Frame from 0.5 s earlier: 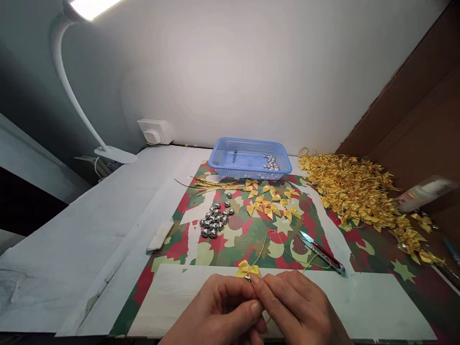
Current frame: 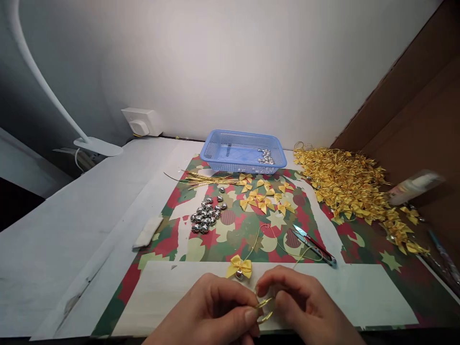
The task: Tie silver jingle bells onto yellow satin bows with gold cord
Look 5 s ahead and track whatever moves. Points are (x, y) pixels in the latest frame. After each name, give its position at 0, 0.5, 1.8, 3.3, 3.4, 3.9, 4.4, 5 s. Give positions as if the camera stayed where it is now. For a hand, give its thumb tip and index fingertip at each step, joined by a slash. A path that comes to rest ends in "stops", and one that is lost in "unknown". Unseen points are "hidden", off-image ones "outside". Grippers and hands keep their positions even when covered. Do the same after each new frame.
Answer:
yellow satin bow with silver bell: (240, 268) (240, 268) (240, 268) (240, 268) (240, 268) (239, 270) (261, 277) (264, 282)
gold cord: (265, 309) (260, 313) (263, 308) (259, 305) (257, 300) (264, 290) (254, 302) (258, 296)
left hand: (266, 314)/(266, 331) (261, 319)/(261, 339) (260, 318)/(264, 337) (258, 312)/(264, 331) (249, 295)/(255, 301) (233, 273)/(234, 275) (252, 275)/(257, 285) (263, 283)/(266, 305)
right hand: (277, 293)/(262, 293) (269, 307)/(275, 323) (269, 310)/(264, 309) (270, 301)/(273, 318) (267, 301)/(269, 317) (270, 276)/(269, 297) (261, 299)/(262, 316) (273, 284)/(268, 298)

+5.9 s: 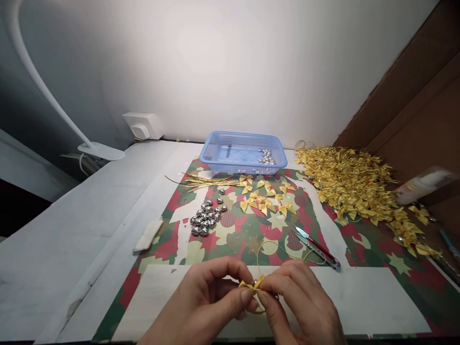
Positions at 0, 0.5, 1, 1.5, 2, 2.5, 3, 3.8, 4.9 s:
yellow satin bow with silver bell: (253, 287) (253, 299) (242, 279) (246, 271) (248, 272) (249, 273) (249, 276) (251, 283) (211, 232)
gold cord: (256, 299) (257, 316) (248, 292) (247, 292) (249, 293) (250, 291) (251, 291) (253, 283) (223, 258)
left hand: (258, 290)/(254, 294) (259, 301)/(252, 303) (248, 279)/(241, 278) (245, 273)/(239, 269) (245, 274)/(239, 268) (249, 277)/(241, 270) (250, 279)/(245, 276) (252, 287)/(246, 287) (207, 246)/(209, 247)
right hand: (271, 288)/(264, 297) (267, 286)/(252, 290) (269, 310)/(256, 304) unknown

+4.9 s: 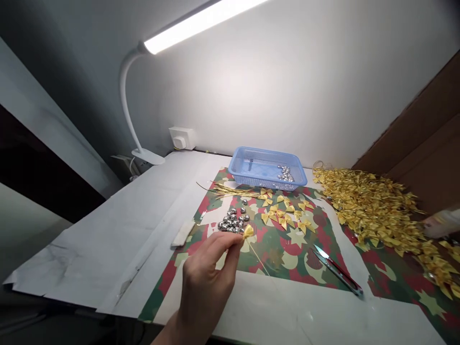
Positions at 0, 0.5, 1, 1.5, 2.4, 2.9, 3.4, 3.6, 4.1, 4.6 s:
yellow satin bow with silver bell: (247, 232) (226, 213) (263, 256) (261, 259) (256, 252) (255, 252) (256, 252) (255, 253) (253, 252) (245, 245)
gold cord: (257, 256) (251, 236) (275, 267) (267, 259) (269, 263) (269, 266) (266, 262) (262, 263) (262, 264) (257, 255)
left hand: (242, 244)/(246, 244) (222, 224)/(222, 226) (266, 262)/(251, 263) (261, 265)/(248, 265) (257, 256)/(244, 253) (258, 255)/(245, 256) (258, 255)/(244, 257) (256, 256)/(246, 257) (253, 253)/(243, 255) (235, 257)/(231, 247)

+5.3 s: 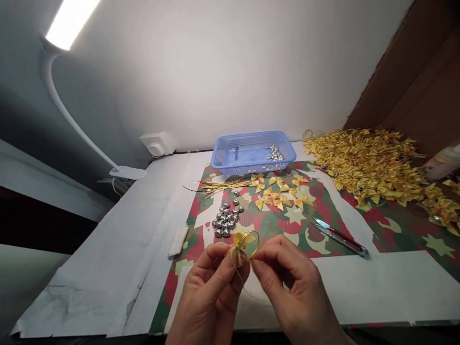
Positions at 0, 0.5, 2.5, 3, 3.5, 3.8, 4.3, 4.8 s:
yellow satin bow with silver bell: (241, 244) (238, 247) (196, 245) (235, 249) (233, 252) (234, 246) (232, 247) (237, 250)
gold cord: (252, 248) (251, 249) (210, 271) (245, 248) (249, 249) (246, 251) (239, 241) (241, 247)
left hand: (242, 254)/(228, 254) (238, 253)/(228, 254) (191, 249)/(183, 257) (233, 256)/(222, 261) (235, 255)/(223, 257) (235, 250)/(225, 254) (226, 257)/(217, 261) (232, 260)/(225, 266)
right hand: (256, 262)/(252, 271) (260, 256)/(267, 278) unknown

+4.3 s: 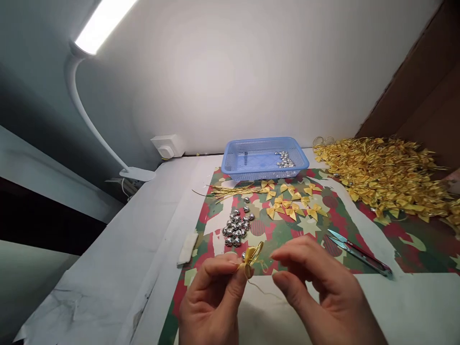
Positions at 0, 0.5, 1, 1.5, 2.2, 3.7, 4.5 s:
yellow satin bow with silver bell: (249, 258) (256, 262) (249, 255) (247, 255) (242, 255) (236, 249) (230, 250)
gold cord: (257, 251) (261, 259) (262, 271) (259, 269) (255, 282) (262, 271) (259, 265)
left hand: (245, 268)/(234, 272) (250, 272)/(244, 278) (242, 264)/(240, 268) (241, 268)/(238, 274) (235, 266)/(230, 270) (229, 257)/(224, 264) (220, 258)/(208, 263)
right hand: (280, 270)/(273, 267) (260, 272)/(267, 290) (303, 281)/(297, 295) (281, 274)/(269, 291) (278, 319)/(267, 343) (296, 266)/(279, 257) (296, 243)/(283, 237)

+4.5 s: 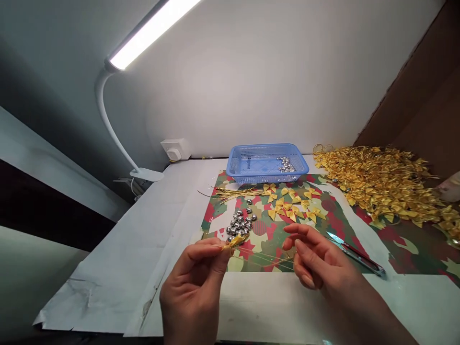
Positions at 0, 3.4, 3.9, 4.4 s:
yellow satin bow with silver bell: (236, 242) (230, 244) (285, 265) (281, 265)
gold cord: (262, 257) (260, 266) (292, 285) (271, 255)
left hand: (227, 250)/(216, 253) (224, 244)/(217, 251) (280, 272)/(267, 278) (271, 280)/(283, 294)

